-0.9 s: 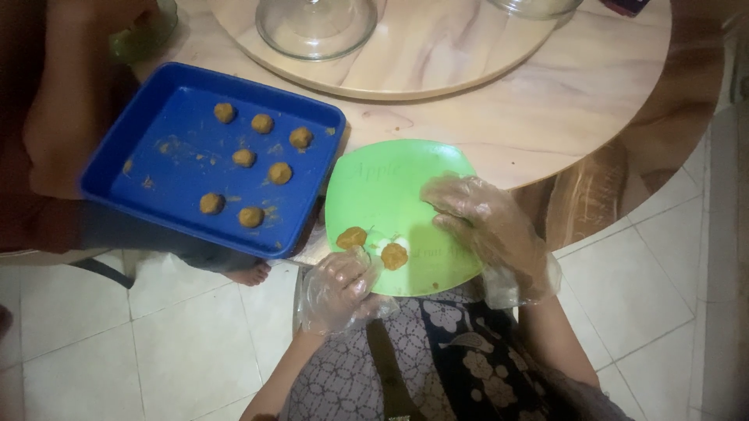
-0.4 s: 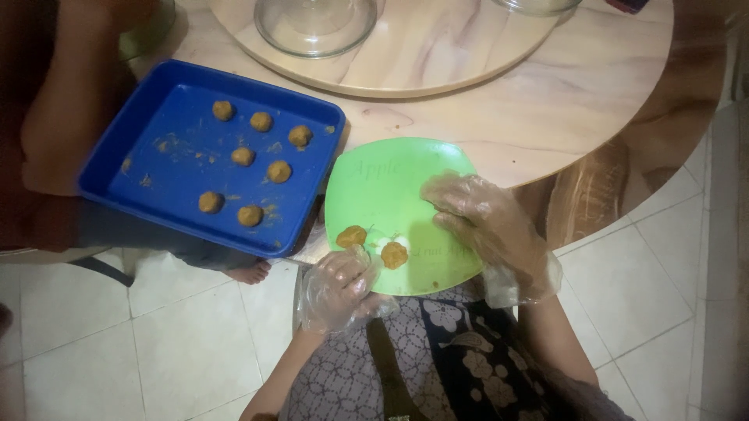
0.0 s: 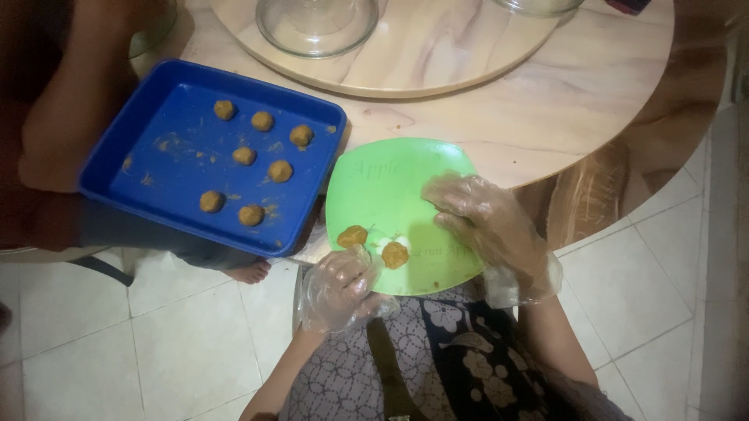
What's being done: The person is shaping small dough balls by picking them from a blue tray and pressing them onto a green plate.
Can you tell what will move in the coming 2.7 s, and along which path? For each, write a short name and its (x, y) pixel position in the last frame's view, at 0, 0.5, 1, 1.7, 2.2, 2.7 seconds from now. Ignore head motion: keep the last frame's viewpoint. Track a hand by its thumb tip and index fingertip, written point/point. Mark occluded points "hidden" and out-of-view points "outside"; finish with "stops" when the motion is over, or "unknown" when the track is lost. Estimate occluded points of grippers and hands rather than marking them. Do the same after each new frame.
left hand: (384, 282)/(379, 274) (384, 283)/(379, 276) (383, 283)/(380, 273) (390, 284)/(380, 274) (384, 281)/(378, 274) (387, 297)/(379, 263)
right hand: (431, 216)/(425, 198) (429, 215)/(427, 198) (428, 214)/(428, 195) (437, 217)/(433, 206) (438, 219)/(435, 209) (464, 241)/(434, 193)

